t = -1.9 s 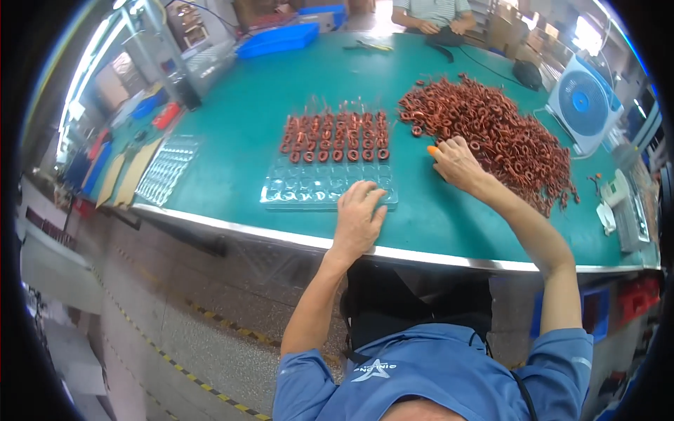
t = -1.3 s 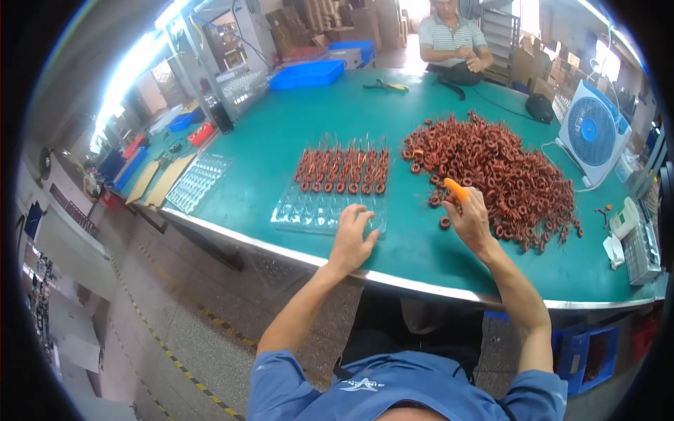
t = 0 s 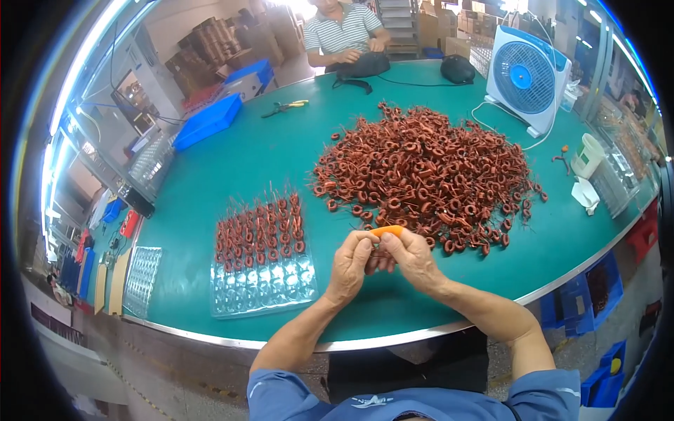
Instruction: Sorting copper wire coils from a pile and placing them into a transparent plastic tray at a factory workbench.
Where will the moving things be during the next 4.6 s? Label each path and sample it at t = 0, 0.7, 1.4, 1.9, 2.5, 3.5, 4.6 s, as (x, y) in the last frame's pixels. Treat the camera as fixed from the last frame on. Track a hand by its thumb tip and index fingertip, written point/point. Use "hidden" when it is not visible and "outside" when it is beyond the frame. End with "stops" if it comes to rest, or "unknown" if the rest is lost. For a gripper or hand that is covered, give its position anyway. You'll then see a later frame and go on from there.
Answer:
copper wire coil: (375, 246) (380, 239) (349, 183) (350, 185) (321, 167) (353, 182) (341, 181)
left hand: (366, 241)/(377, 241) (378, 248)/(379, 232) (342, 172)/(352, 171) (343, 169)/(354, 171) (316, 155)/(327, 146) (340, 180)/(355, 175) (348, 180)/(337, 155)
right hand: (385, 234)/(372, 237) (385, 231)/(384, 235) (363, 165)/(366, 169) (369, 165)/(369, 175) (368, 145)/(367, 132) (365, 151)/(364, 158) (362, 155)/(356, 164)

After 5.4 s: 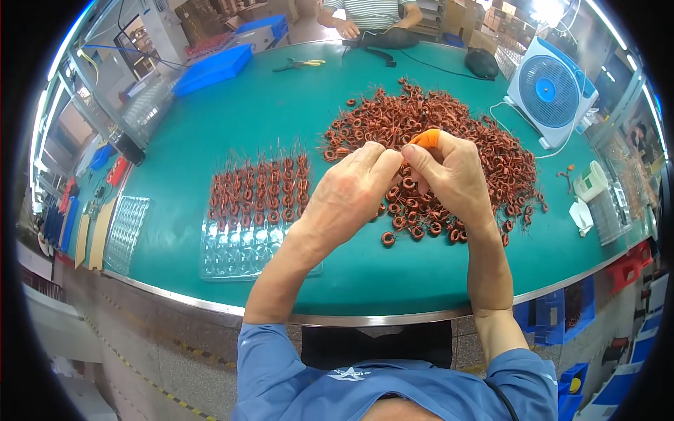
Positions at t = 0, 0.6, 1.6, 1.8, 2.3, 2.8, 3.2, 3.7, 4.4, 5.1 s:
copper wire coil: (394, 165) (364, 169) (372, 167) (388, 190) (414, 213) (420, 210) (410, 209) (414, 203) (401, 195) (428, 197)
left hand: (391, 178)/(395, 162) (378, 177)/(377, 159) (394, 177)/(385, 156) (404, 199)/(404, 180) (416, 227)/(423, 215) (416, 229)/(425, 222) (417, 223)/(424, 212) (424, 214)/(422, 195) (407, 195)/(416, 183) (437, 206)/(437, 188)
right hand: (405, 145)/(408, 152) (396, 150)/(400, 157) (619, 209)/(613, 201) (558, 217)/(546, 214) (440, 216)/(427, 224) (444, 218)/(434, 236) (441, 218)/(445, 224) (447, 210)/(440, 222) (430, 205)/(427, 171) (466, 194)/(456, 176)

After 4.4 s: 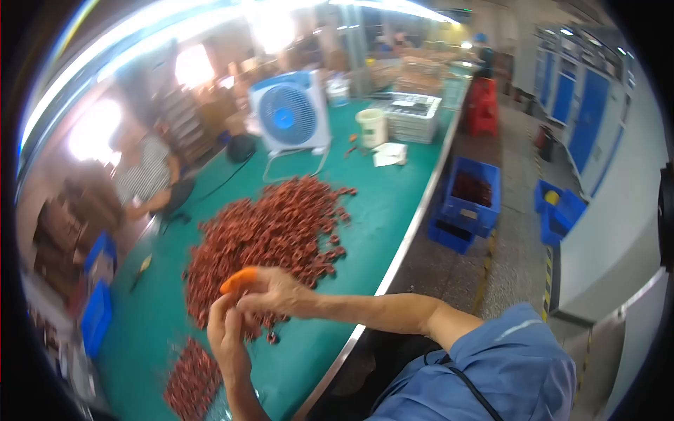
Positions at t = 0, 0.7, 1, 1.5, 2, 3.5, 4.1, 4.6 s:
copper wire coil: (236, 306) (258, 287) (246, 298) (199, 374) (232, 359) (227, 371) stops
copper wire coil: (273, 338) (273, 338) (273, 338) (273, 338) (273, 338) (275, 338) (307, 312) (271, 339)
left hand: (234, 304)/(237, 291) (258, 291)/(249, 282) (239, 307)/(237, 306) (197, 370)/(197, 369) (225, 357)/(223, 357) unknown
right hand: (244, 299)/(230, 281) (257, 271)/(252, 263) (262, 266)/(257, 254) (308, 316)/(296, 310) (285, 318)/(271, 315) (272, 330)/(269, 325) (303, 306)/(301, 300) (269, 324)/(263, 320)

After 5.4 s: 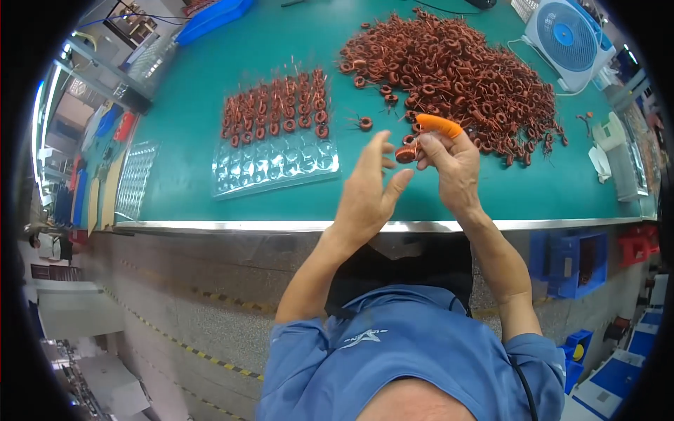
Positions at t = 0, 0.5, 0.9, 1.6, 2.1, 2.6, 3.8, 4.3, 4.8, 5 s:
copper wire coil: (405, 155) (396, 177) (398, 160) (408, 161) (398, 158) (403, 185) (414, 181) (401, 181) (408, 174) (394, 179)
left hand: (399, 164)/(391, 140) (403, 180)/(405, 166) (406, 164)/(407, 150) (413, 162)/(414, 150) (412, 163)/(412, 154) (409, 190)/(413, 179) (412, 192)/(412, 171) (402, 194)/(396, 175) (410, 170)/(413, 168) (399, 173)/(401, 176)
right hand: (425, 136)/(420, 123) (414, 151)/(406, 154) (429, 159)/(434, 151) (438, 148)/(418, 145) (442, 142)/(429, 150) (431, 163)/(421, 169) (431, 169)/(422, 180) (413, 187)/(418, 186) (434, 159)/(419, 142) (421, 157)/(410, 149)

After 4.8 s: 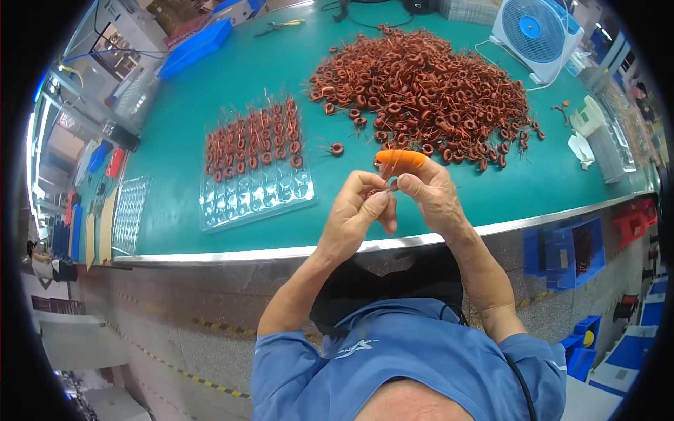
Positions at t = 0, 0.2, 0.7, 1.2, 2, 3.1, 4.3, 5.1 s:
copper wire coil: (375, 195) (366, 199) (343, 205) (353, 211) (210, 193) (204, 183) (209, 180) (209, 180)
copper wire coil: (337, 149) (337, 149) (337, 149) (337, 149) (337, 149) (337, 149) (345, 201) (350, 195)
left hand: (380, 189)/(384, 187) (371, 193)/(373, 195) (343, 201)/(347, 196) (353, 207)/(361, 200) (207, 190)/(206, 187) (203, 186)/(203, 179) (340, 202)/(339, 191) (335, 189)/(346, 182)
right hand: (400, 176)/(387, 160) (390, 174)/(380, 168) (398, 171)/(384, 179) (383, 184)/(374, 184) (416, 177)/(418, 153) (355, 158)/(347, 142) (346, 196)/(347, 191) (367, 177)/(365, 175)

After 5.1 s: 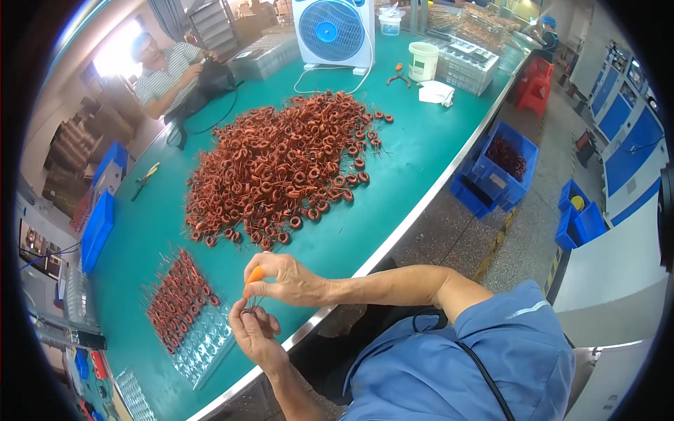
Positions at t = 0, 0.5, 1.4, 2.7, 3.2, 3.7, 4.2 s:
copper wire coil: (249, 313) (244, 312) (255, 318) (270, 311) (260, 302) (271, 306) (183, 367)
left hand: (241, 312)/(245, 300) (250, 309)/(243, 295) (256, 316)/(263, 304) (277, 317)/(265, 302) (266, 308)/(261, 300) (272, 310)/(275, 304) (185, 355)/(183, 353)
right hand: (250, 291)/(251, 288) (258, 297)/(259, 303) (256, 295)/(255, 297) (272, 294)/(278, 303) (265, 288)/(271, 292) (267, 295)/(263, 292) (277, 299)/(271, 286)

